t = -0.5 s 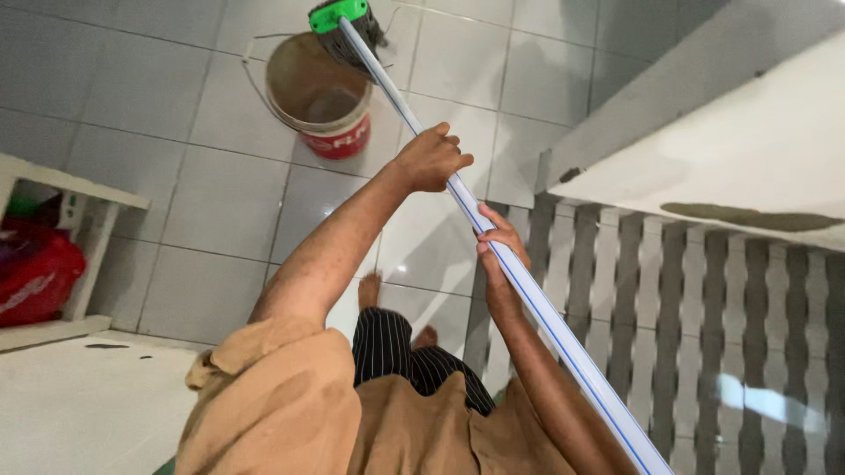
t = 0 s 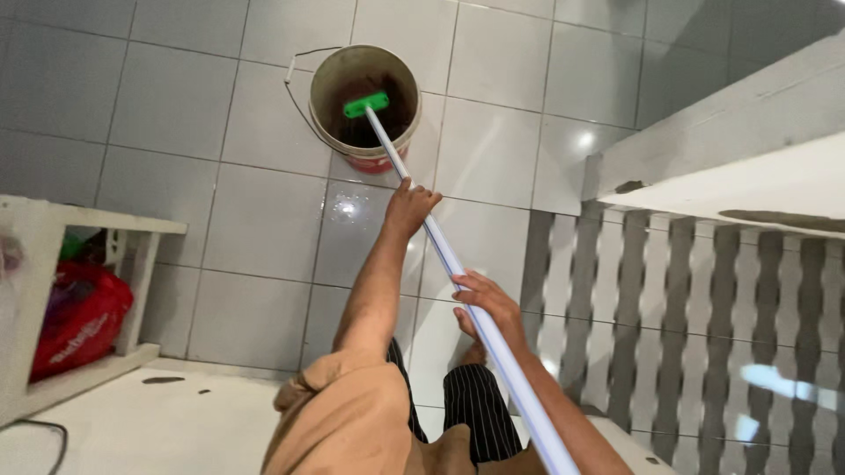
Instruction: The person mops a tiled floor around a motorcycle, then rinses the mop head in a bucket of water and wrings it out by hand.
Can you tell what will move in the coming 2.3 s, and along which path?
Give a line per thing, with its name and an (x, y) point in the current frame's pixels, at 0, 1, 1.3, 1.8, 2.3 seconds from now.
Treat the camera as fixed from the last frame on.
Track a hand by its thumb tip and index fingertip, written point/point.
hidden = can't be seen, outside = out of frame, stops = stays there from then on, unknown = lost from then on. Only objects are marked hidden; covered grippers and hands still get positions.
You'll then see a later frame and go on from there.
mop with white-blue handle and green head: (433, 234) (382, 222) (351, 166) (329, 5) outside
left hand: (425, 201)/(434, 197) (385, 222)/(389, 219) (359, 162)/(359, 163) (345, 26)/(345, 33) outside
right hand: (455, 305)/(457, 297) (373, 254)/(367, 251) (330, 182)/(322, 174) outside outside

